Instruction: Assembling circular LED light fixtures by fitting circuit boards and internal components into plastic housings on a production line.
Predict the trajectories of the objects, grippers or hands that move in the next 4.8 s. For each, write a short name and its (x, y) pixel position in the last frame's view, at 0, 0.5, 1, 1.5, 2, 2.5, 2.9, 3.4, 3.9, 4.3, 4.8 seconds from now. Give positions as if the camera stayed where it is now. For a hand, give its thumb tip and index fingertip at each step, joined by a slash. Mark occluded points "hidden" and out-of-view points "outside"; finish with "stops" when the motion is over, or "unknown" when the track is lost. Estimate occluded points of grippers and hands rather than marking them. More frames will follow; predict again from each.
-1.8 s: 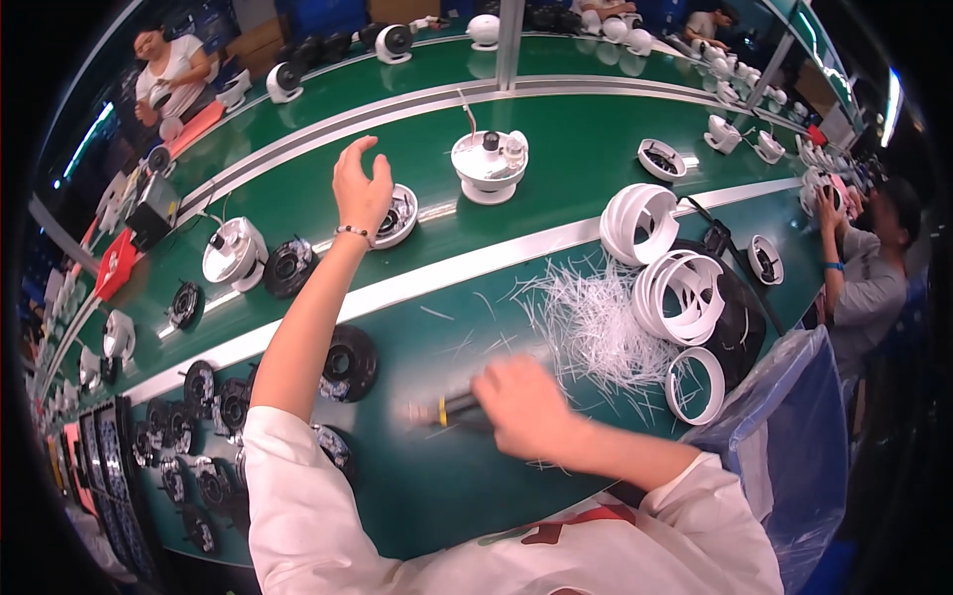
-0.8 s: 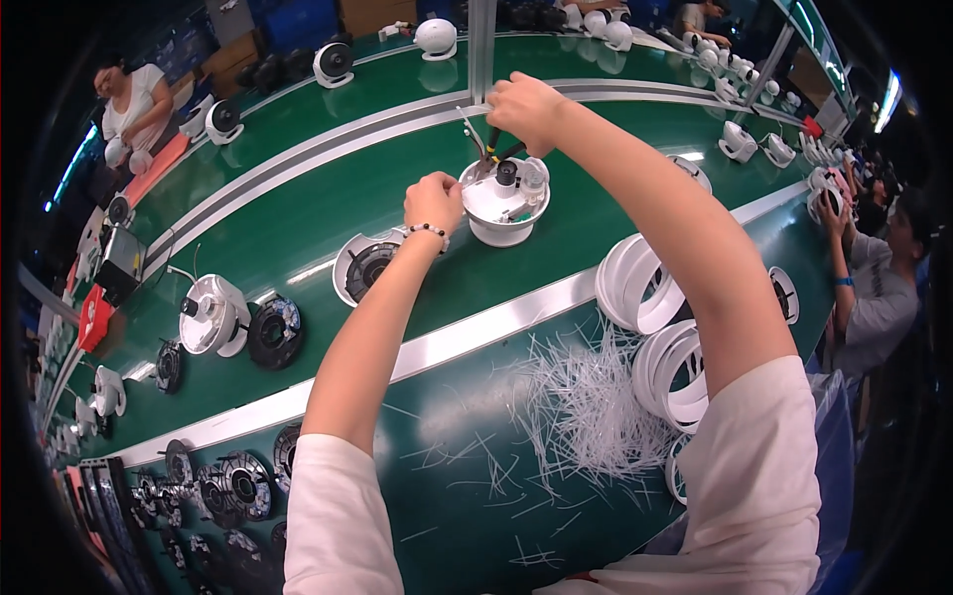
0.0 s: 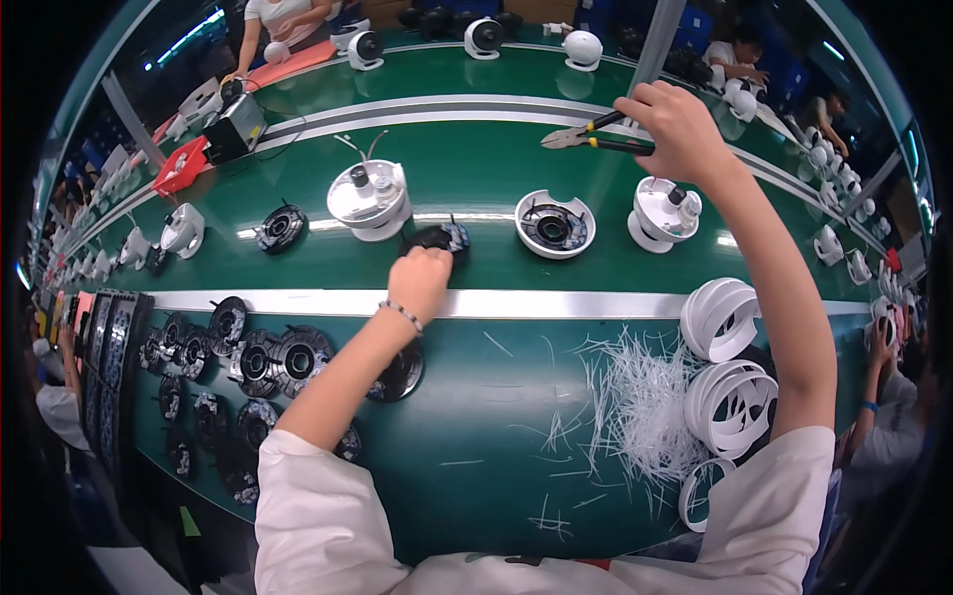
pliers with black and yellow handles: (593, 135) (442, 110) (427, 135) (453, 138) (466, 148) (540, 93) (449, 87) (340, 139) (314, 191) (332, 204) (669, 224)
black disc with blue circuit board: (438, 242) (450, 300) (442, 453) (452, 492) stops
white housing with stand and wires: (182, 231) (182, 231) (182, 231) (182, 231) (182, 231) (182, 231) (182, 231) (235, 209) (267, 253) (285, 277) (283, 232)
left hand: (440, 275)/(440, 267) (466, 361)/(471, 325) (445, 485)/(438, 467) (390, 472)/(388, 455) (421, 169)/(416, 166) (530, 286)/(540, 270) (244, 197)/(234, 184) (246, 230)/(249, 216) (273, 301)/(270, 244) (285, 328)/(282, 262) (291, 281)/(229, 213)
right hand: (642, 146)/(626, 108) (491, 110)/(472, 84) (472, 126)/(454, 105) (491, 132)/(469, 111) (505, 139)/(497, 124) (584, 101)/(567, 73) (510, 88)/(471, 49) (378, 140)/(360, 104) (370, 195)/(353, 161) (409, 204)/(385, 169) (634, 287)/(677, 238)

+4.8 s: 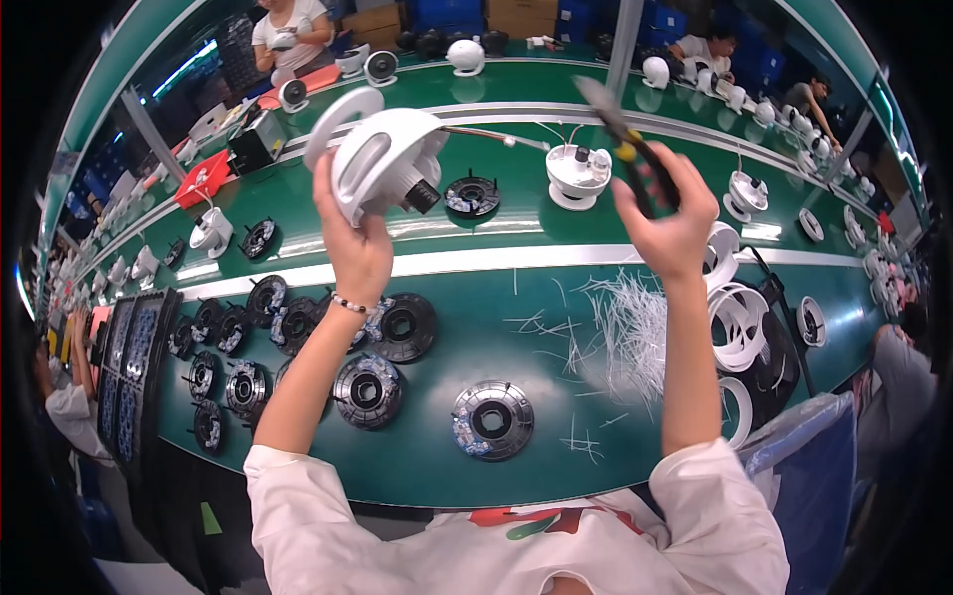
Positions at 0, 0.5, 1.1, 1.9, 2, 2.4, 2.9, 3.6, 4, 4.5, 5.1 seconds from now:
pliers with black and yellow handles: (628, 144) (684, 274) (663, 303) (666, 309) (662, 308) (677, 300) (655, 295) (311, 167) (305, 177) (310, 186) (332, 158)
black disc with blue circuit board: (471, 196) (471, 196) (471, 196) (475, 337) (464, 346) stops
white housing with stand and wires: (381, 161) (424, 113) (407, 112) stops
black disc with blue circuit board: (259, 238) (259, 238) (259, 238) (259, 238) (259, 238) (315, 225) (162, 379) (179, 338) stops
left hand: (368, 213)/(327, 156) (435, 177)/(376, 123) (489, 205)/(457, 184) (463, 329)/(449, 293) (376, 250)/(367, 225) (324, 240)/(318, 233) (173, 397)/(161, 387) (151, 308)/(147, 298) (180, 229)/(184, 220) (272, 217)/(274, 212) (279, 172)/(276, 175)
right hand: (616, 190)/(637, 154) (658, 303)/(658, 281) (636, 328)/(640, 306) (639, 336)/(646, 307) (636, 335)/(643, 306) (655, 327)/(660, 304) (637, 331)/(641, 285) (338, 176)/(324, 148) (327, 181)/(322, 163) (332, 189)/(327, 175) (354, 156)/(351, 146)

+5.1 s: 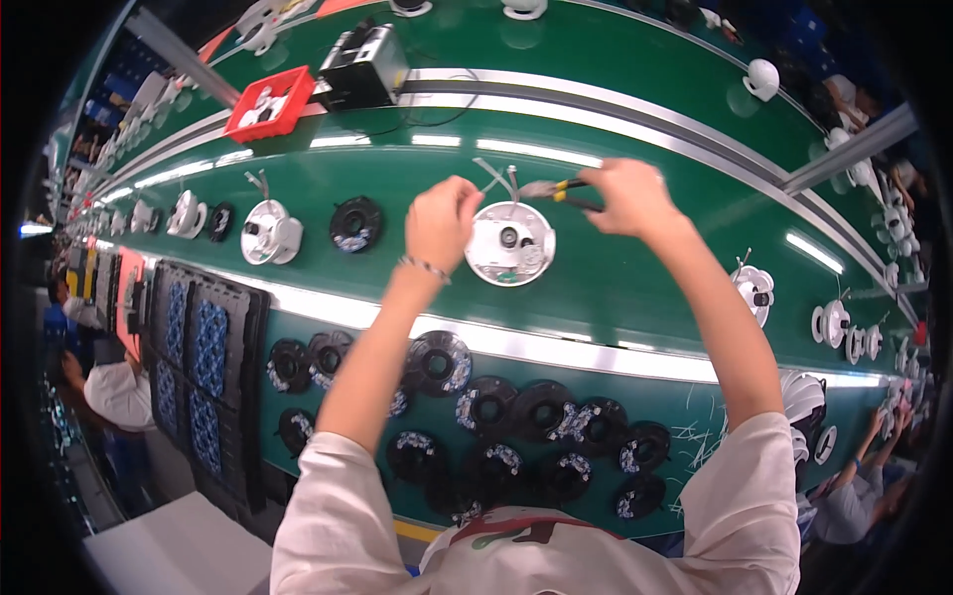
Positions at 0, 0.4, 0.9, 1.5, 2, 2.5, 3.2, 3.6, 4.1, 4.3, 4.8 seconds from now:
pliers with black and yellow handles: (560, 190) (715, 215) (569, 247) (272, 202) (267, 197) (259, 175) (224, 211) (134, 265) (113, 337) (154, 347) (193, 360)
black disc with blue circuit board: (354, 225) (354, 225) (391, 246) (294, 359) stops
black disc with blue circuit board: (219, 222) (219, 222) (219, 222) (219, 222) (219, 222) (219, 222) (275, 225) (239, 310) (260, 386) (274, 394) (281, 396)
left hand: (477, 194)/(470, 195) (429, 249)/(419, 220) (392, 286)/(383, 268) (301, 278)/(299, 272) (309, 229)/(307, 218) (296, 222)/(295, 217) (283, 247)/(279, 240) (250, 337)/(242, 328) (268, 401)/(261, 398) (278, 411)/(270, 407) (258, 390)/(261, 376)
right hand: (599, 211)/(594, 187) (713, 235)/(728, 195) (618, 257)/(625, 211) (390, 207)/(380, 171) (363, 203)/(352, 185) (390, 185)/(390, 162) (396, 204)/(396, 158) (335, 239)/(331, 190) (275, 345)/(272, 309) (273, 372)/(270, 346) (257, 389)/(254, 379)

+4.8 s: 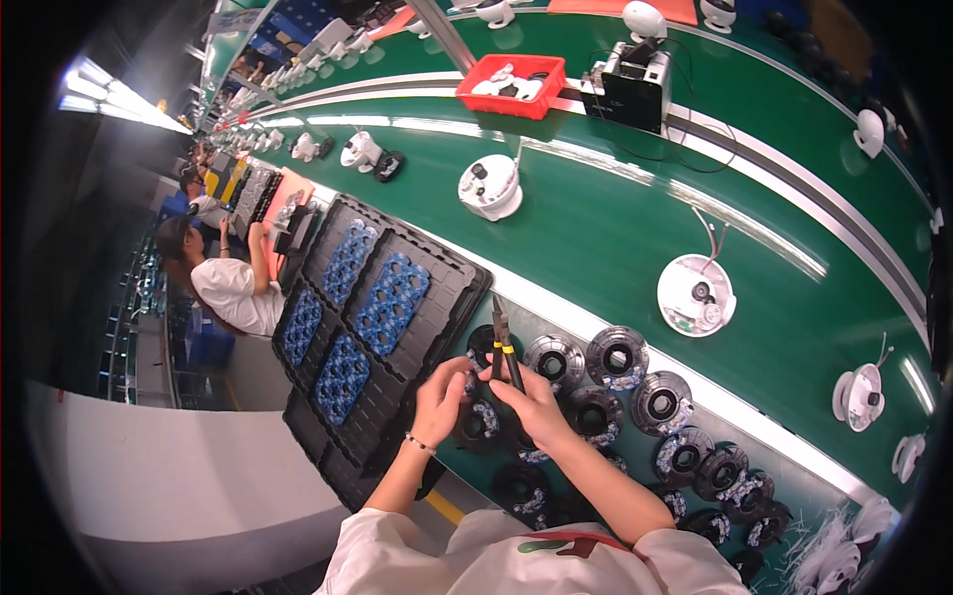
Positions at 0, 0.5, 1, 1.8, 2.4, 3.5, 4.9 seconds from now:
pliers with black and yellow handles: (503, 348) (339, 289) (247, 288) (238, 291) (242, 289) (221, 267) (221, 267)
white housing with stand and wires: (490, 187) (490, 187) (490, 187) (522, 190) (412, 220) (353, 268) (266, 297)
left hand: (463, 379)/(467, 364) (331, 316)/(344, 326) (250, 284)/(260, 285) (246, 307)/(237, 303) (239, 307)/(227, 298) (341, 290)/(357, 281) (241, 316)/(248, 300)
right hand: (489, 385)/(481, 371) (434, 356)/(441, 318) (537, 240)/(519, 216) (546, 223)/(542, 217) (470, 256)/(459, 252) (387, 308)/(363, 293) (401, 328)/(395, 313)

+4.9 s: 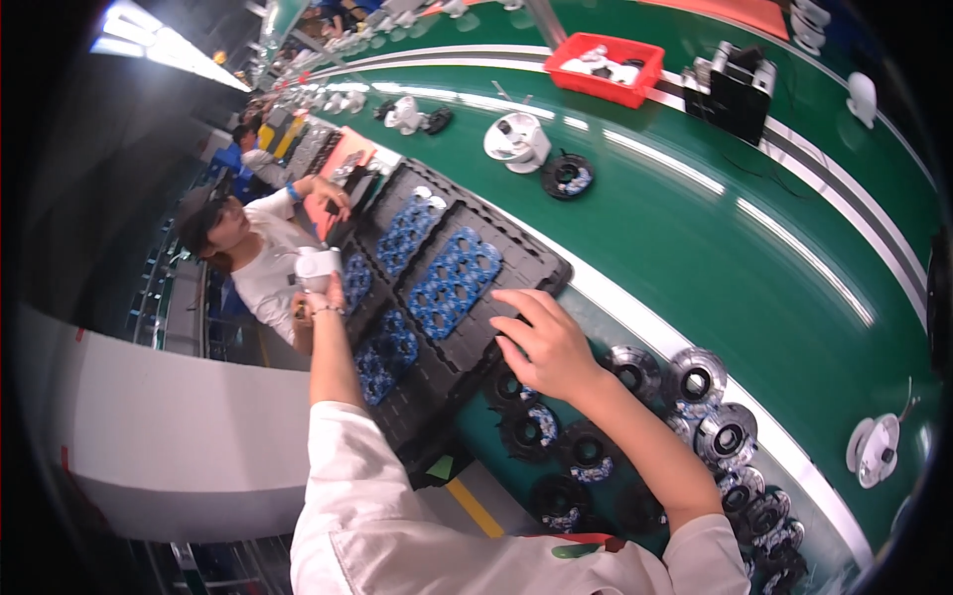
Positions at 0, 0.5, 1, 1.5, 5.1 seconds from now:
white housing with stand and wires: (319, 269) (352, 140) hidden hidden hidden
black disc with blue circuit board: (566, 176) (566, 176) (566, 176) (683, 287) hidden
left hand: (289, 287)/(298, 270) (499, 261)/(490, 238) (595, 217)/(582, 180) (594, 289)/(590, 273) outside
right hand: (499, 345)/(495, 328) (729, 403)/(738, 382) unknown

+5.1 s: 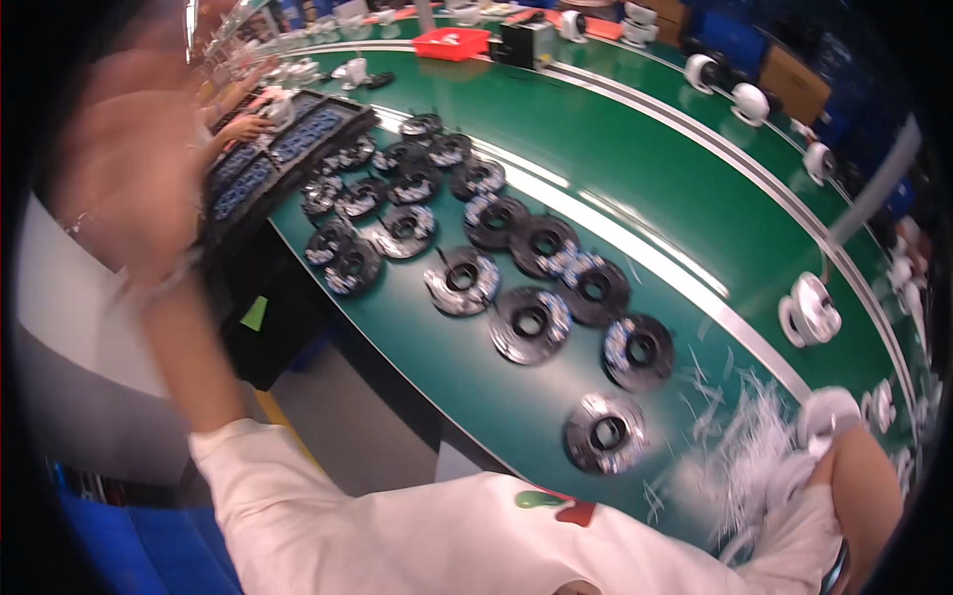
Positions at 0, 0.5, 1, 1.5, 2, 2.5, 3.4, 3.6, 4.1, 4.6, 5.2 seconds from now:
black disc with blue circuit board: (605, 433) (605, 433) (605, 433) (605, 433) (605, 433) (615, 437) (690, 412) (673, 413) (662, 411) (652, 413) (698, 385)
white plastic ring: hidden hidden (811, 559) (744, 539) (670, 495) (665, 479) (678, 413) (688, 415) (668, 415) (645, 419) (677, 377)

